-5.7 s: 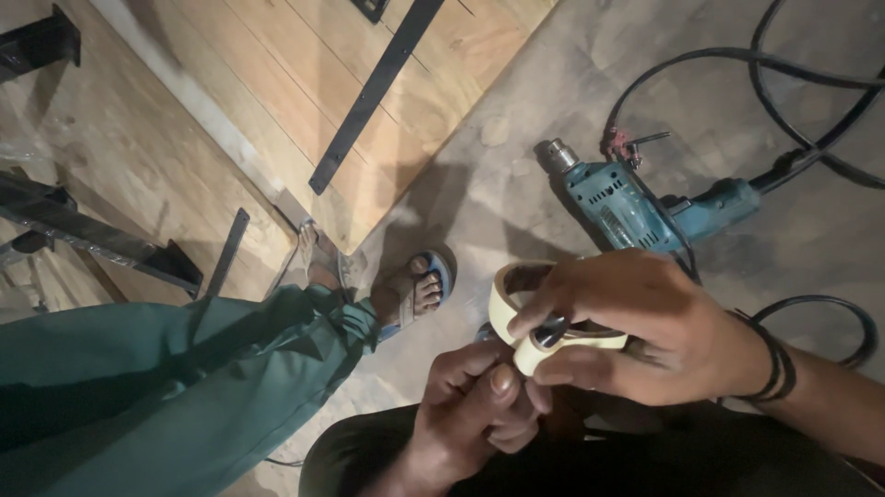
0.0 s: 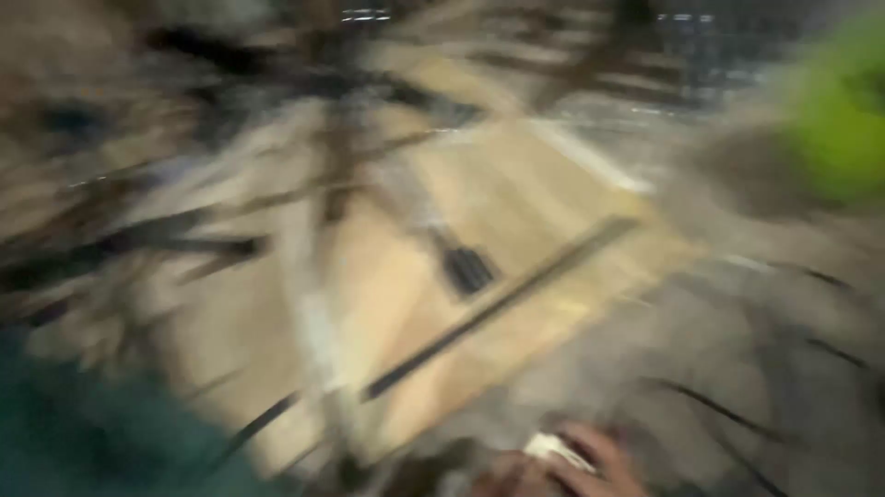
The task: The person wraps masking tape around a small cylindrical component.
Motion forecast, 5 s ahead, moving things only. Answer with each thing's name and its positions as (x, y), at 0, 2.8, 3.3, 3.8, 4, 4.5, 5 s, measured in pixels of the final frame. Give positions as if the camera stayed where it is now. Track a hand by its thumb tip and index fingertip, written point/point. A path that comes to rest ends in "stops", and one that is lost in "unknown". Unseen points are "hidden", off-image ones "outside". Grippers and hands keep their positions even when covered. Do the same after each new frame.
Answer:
cream masking tape roll: (564, 449) hidden hidden outside outside outside outside

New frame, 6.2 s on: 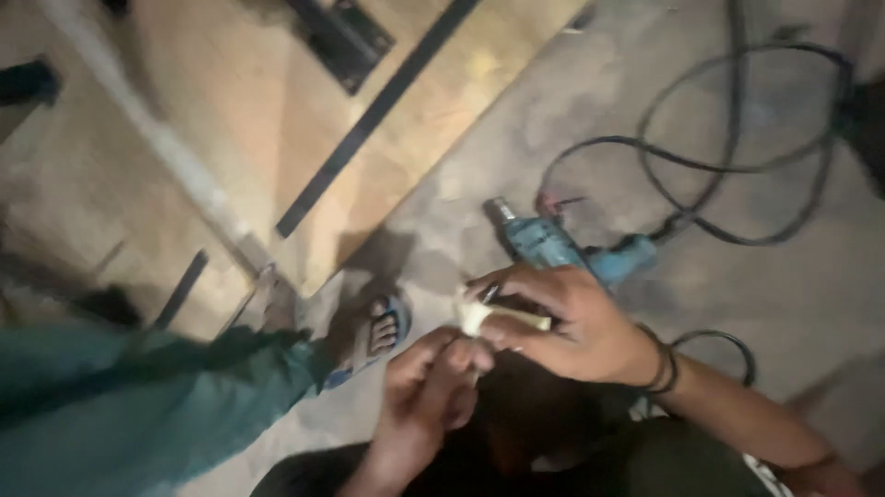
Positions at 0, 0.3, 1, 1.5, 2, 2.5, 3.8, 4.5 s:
left hand: (459, 354)/(479, 367) (553, 326)/(568, 335) (464, 354)/(487, 374) (465, 331)/(462, 318) (466, 344)/(487, 367) (470, 328)/(467, 311) (446, 339)/(466, 347) (471, 341)/(491, 359)

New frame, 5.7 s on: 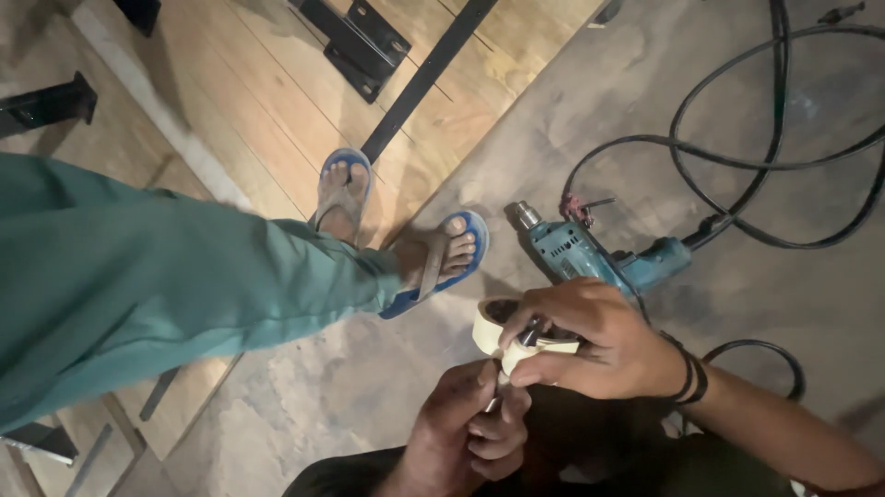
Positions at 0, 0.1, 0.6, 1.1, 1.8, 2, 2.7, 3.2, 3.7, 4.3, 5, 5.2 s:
cream masking tape roll: (526, 327) (526, 327) (526, 326) (523, 316) (511, 308) (522, 309) (524, 319) (520, 334) (662, 371) (581, 420) (856, 324) (867, 369)
dark metal drill bit: (513, 360) (513, 361) (497, 341) (500, 342) (474, 328) (476, 326) (484, 342) (471, 324) (600, 272) (581, 336) (495, 313) (518, 306)
left hand: (483, 370)/(507, 412) (482, 367)/(506, 410) (479, 365)/(497, 366) (482, 357)/(487, 343) (476, 344)/(461, 312) (474, 344)/(463, 314) (480, 346)/(468, 321) (469, 337)/(456, 315) (576, 286)/(583, 241) (558, 355)/(570, 318) (466, 310)/(514, 259) (491, 301)/(538, 254)
right hand: (518, 381)/(510, 342) (515, 383)/(507, 342) (510, 353)/(504, 322) (511, 360)/(501, 327) (502, 341)/(493, 311) (503, 337)/(494, 316) (500, 337)/(500, 326) (503, 344)/(489, 313) (609, 301)/(611, 286) (596, 334)/(598, 317) (825, 311)/(842, 289) (829, 345)/(867, 314)

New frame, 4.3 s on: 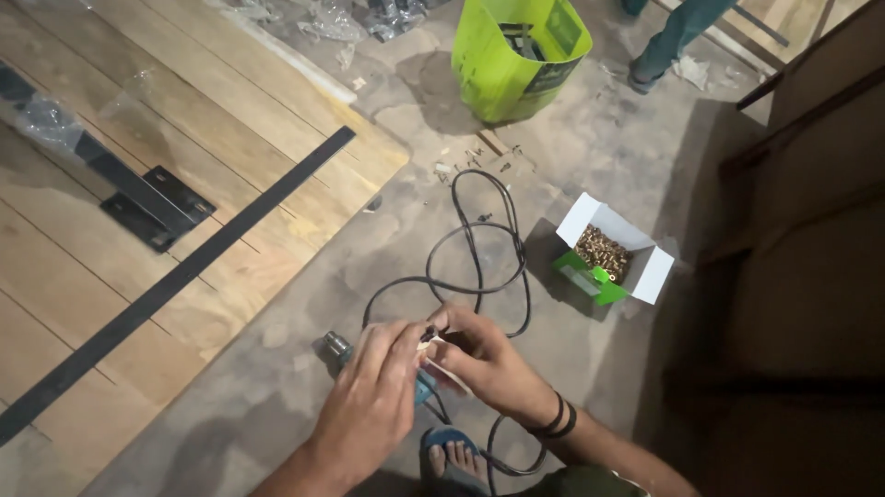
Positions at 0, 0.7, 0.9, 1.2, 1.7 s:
cream masking tape roll: (445, 364) (547, 357) (564, 391) (545, 366) (545, 366)
dark metal drill bit: (425, 347) (386, 299) (397, 294) (430, 295) (429, 305)
left hand: (414, 364)/(419, 324) (370, 294)/(390, 268) (383, 289)/(401, 266) (419, 292)/(433, 267) (433, 302)/(434, 279)
right hand: (432, 347)/(430, 338) (535, 361)/(536, 345) (545, 390)/(552, 363) (484, 336)/(454, 319) (434, 351)/(425, 343)

